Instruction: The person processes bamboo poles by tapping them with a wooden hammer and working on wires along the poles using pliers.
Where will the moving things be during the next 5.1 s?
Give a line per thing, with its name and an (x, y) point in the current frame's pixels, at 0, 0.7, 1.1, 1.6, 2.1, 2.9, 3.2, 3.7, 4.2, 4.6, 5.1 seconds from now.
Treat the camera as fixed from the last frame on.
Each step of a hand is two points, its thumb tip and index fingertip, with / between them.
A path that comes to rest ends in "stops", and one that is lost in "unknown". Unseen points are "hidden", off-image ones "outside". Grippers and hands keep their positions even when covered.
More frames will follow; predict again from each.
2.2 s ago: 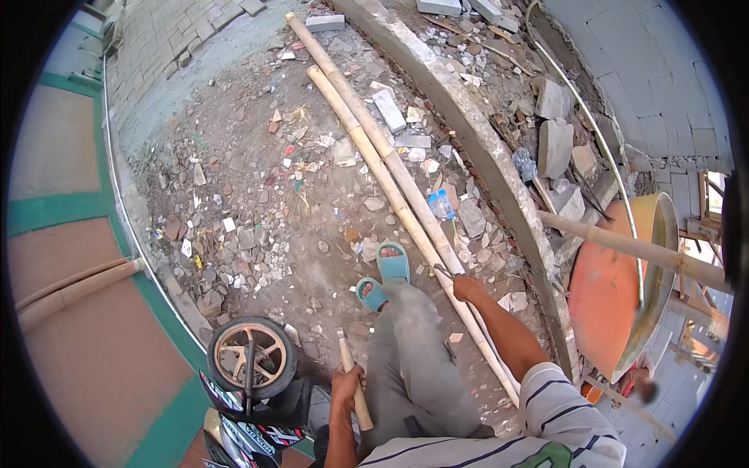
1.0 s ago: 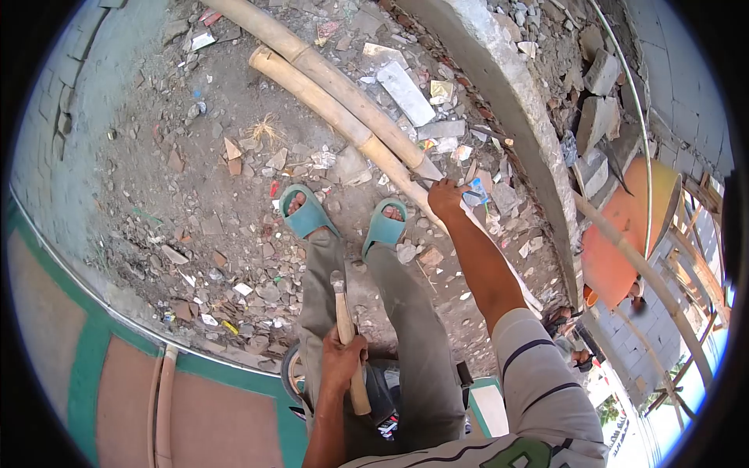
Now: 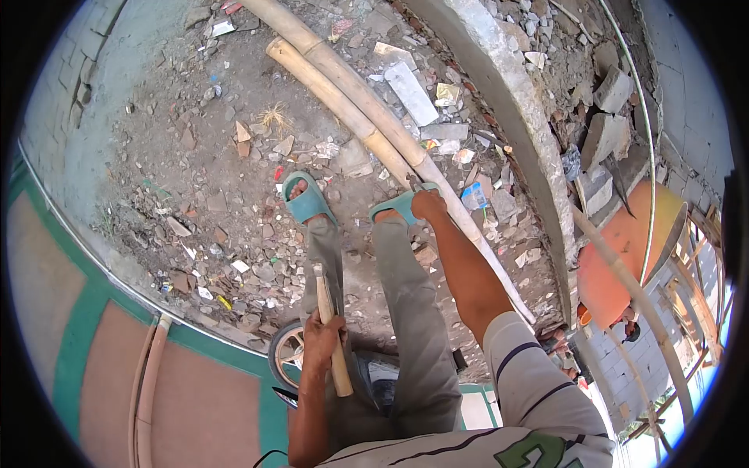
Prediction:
wooden-handled hammer: (331, 328) (322, 289) (317, 283) (250, 251) (199, 271) (175, 249) (160, 247) (172, 236) (155, 247) (150, 252) (167, 236)
metal pliers: (415, 187) (414, 194) (381, 306) (326, 308) (314, 91) (294, 49) (291, 47) (285, 51) (278, 49) (287, 45) (283, 42)
left hand: (341, 320)/(339, 317) (332, 282)/(331, 281) (329, 263)/(329, 268) (260, 259)/(260, 247) (205, 254)/(207, 255) (186, 240)/(186, 241) (169, 236)/(170, 237) (182, 227)/(182, 225) (162, 236)/(165, 235) (157, 234)/(159, 235) (175, 224)/(177, 221)
right hand: (422, 208)/(424, 204) (419, 215)/(422, 214) (380, 320)/(390, 301) (322, 329)/(328, 314) (319, 114)/(327, 103) (296, 62)/(307, 50) (292, 54)/(302, 48) (291, 62)/(303, 59) (284, 56)/(297, 57) (296, 53)/(304, 52) (290, 49)/(298, 41)

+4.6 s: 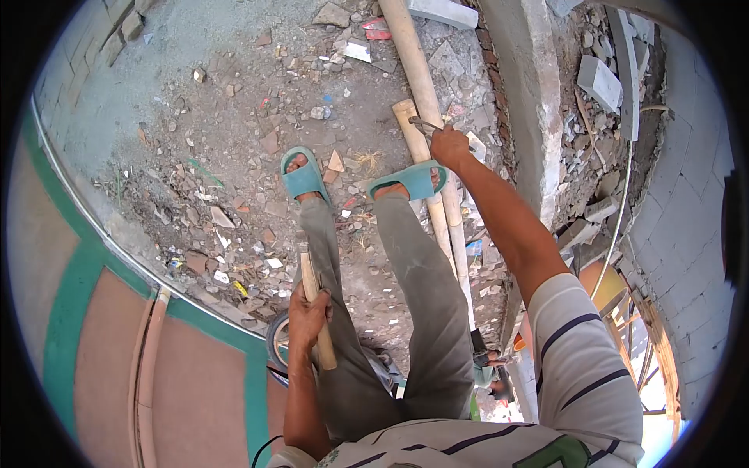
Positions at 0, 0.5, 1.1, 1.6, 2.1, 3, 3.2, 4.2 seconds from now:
wooden-handled hammer: (315, 304) (336, 293) (343, 294) (348, 306) (335, 321) (331, 297) (327, 296) (370, 272)
left hand: (326, 291)/(324, 289) (348, 285)/(347, 282) (354, 284)/(354, 282) (359, 299)/(356, 295) (346, 312)/(342, 308) (341, 290)/(339, 287) (338, 290)/(337, 287) (380, 260)/(377, 259)
right hand: (438, 145)/(440, 143) (434, 138)/(438, 130) (433, 139)/(439, 134) (439, 138)/(443, 126) (432, 154)/(439, 147) (432, 147)/(438, 139) (432, 142)/(438, 138) (450, 152)/(449, 140)

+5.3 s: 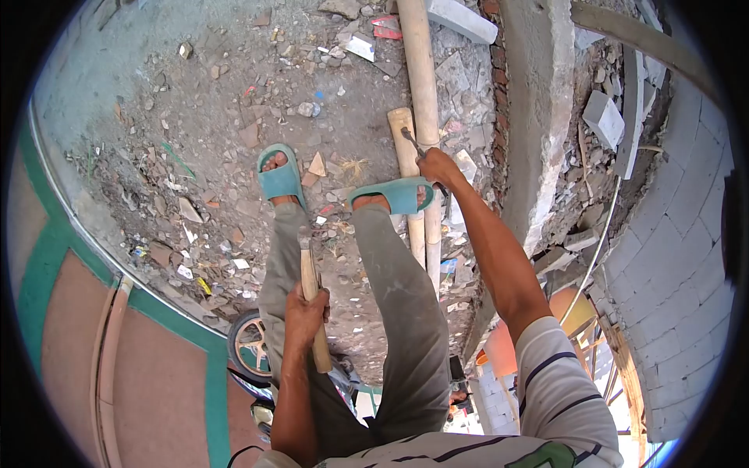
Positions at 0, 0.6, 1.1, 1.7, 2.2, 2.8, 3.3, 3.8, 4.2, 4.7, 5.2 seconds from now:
wooden-handled hammer: (312, 298) (322, 295) (338, 289) (348, 299) (310, 329) (334, 336) (324, 334) (318, 329) (318, 328) (321, 327) (315, 322)
metal pliers: (418, 147) (417, 146) (423, 150) (421, 150) (416, 149) (422, 144) (417, 149) (414, 153) (425, 147) (420, 159) (434, 143)
left hand: (325, 292)/(323, 289) (334, 283)/(330, 280) (350, 279)/(348, 277) (360, 285)/(357, 282) (320, 321)/(318, 318) (343, 322)/(341, 324) (335, 322)/(332, 322) (327, 315)/(326, 314) stops
right hand: (420, 163)/(426, 172) (422, 168)/(430, 173) (436, 171)/(438, 167) (427, 168)/(439, 168) (425, 166)/(430, 167) (432, 160)/(438, 158) (422, 169)/(424, 170) (412, 169)/(408, 175) (434, 170)/(440, 170) (422, 182)/(420, 184) (452, 162)/(455, 154)

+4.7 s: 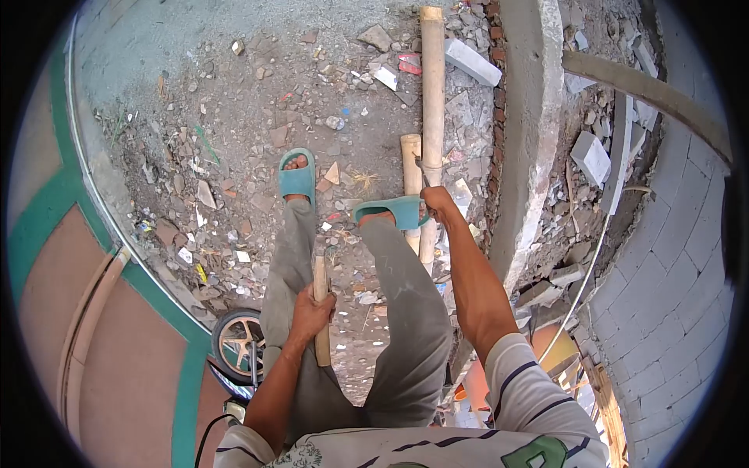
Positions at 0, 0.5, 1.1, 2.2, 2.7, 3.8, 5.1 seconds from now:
wooden-handled hammer: (321, 304) (317, 299) (321, 302) (374, 461) outside outside outside
metal pliers: (424, 175) (437, 163) (515, 219) (375, 451) (352, 459) outside outside
left hand: (333, 294)/(331, 292) (329, 294)/(327, 291) (335, 293)/(333, 289) (416, 456)/(428, 447) outside outside (236, 404)/(233, 389)
right hand: (424, 195)/(422, 198) (450, 180)/(454, 174) (507, 229)/(506, 213) (343, 462)/(360, 440) (319, 466)/(336, 453) outside outside

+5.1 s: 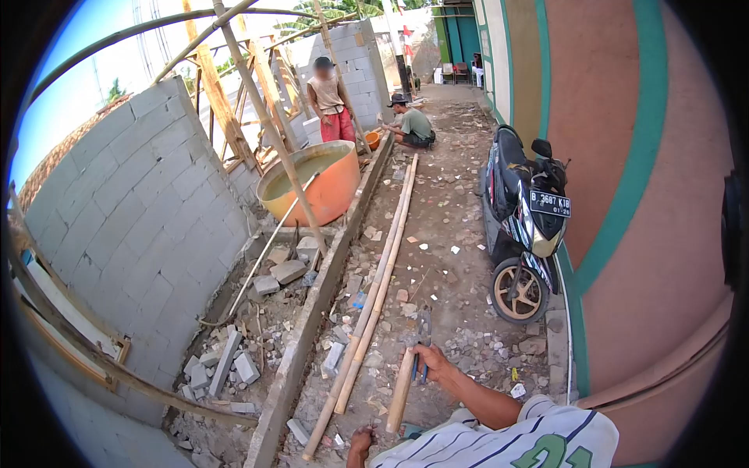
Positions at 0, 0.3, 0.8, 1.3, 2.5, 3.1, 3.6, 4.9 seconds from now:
wooden-handled hammer: (404, 380) (496, 390) hidden hidden hidden (502, 450) outside outside
metal pliers: (423, 349) (506, 362) hidden hidden hidden (463, 438) (395, 454) (314, 459)
left hand: (370, 428)/(376, 426) (399, 462)/(400, 463) (410, 467)/(410, 465) (413, 463)/(413, 462) outside outside outside (315, 459)/(324, 464)
right hand: (410, 354)/(402, 354) (492, 363)/(494, 357) (541, 441)/(547, 442) (533, 424)/(539, 423) (518, 433)/(525, 430) (470, 450)/(476, 448) (395, 467)/(400, 465) (319, 466)/(316, 453)

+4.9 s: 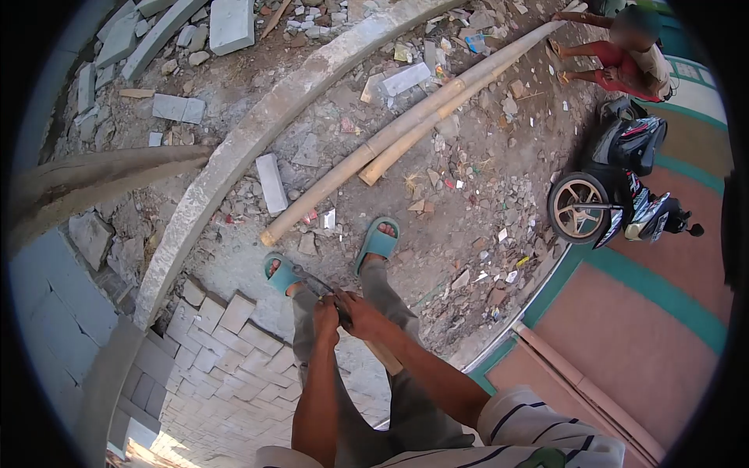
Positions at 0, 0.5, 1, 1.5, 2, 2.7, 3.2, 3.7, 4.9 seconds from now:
wooden-handled hammer: (369, 337) (369, 293) (427, 175) (406, 220) (379, 294) (304, 427) outside (351, 464) (625, 314)
metal pliers: (325, 290) (305, 224) (264, 198) (264, 190) (286, 243) (231, 348) (241, 403) (263, 402) hidden
longer, thicker bamboo pole: (412, 119) (412, 119) (463, 102) (440, 116) (427, 149) (443, 283) (468, 403) (499, 381) hidden
left hand: (328, 292)/(335, 299) (308, 243)/(315, 241) (288, 216)/(283, 202) (301, 221)/(290, 203) (290, 277)/(277, 247) (249, 401)/(230, 357) (271, 447)/(237, 408) (295, 443)/(262, 411) outside/(210, 448)
right hand: (344, 319)/(342, 287) (356, 289)/(362, 280) (425, 157)/(423, 162) (400, 207)/(399, 211) (372, 302)/(382, 287) (321, 451)/(327, 425) outside outside/(379, 464) (604, 361)/(619, 312)

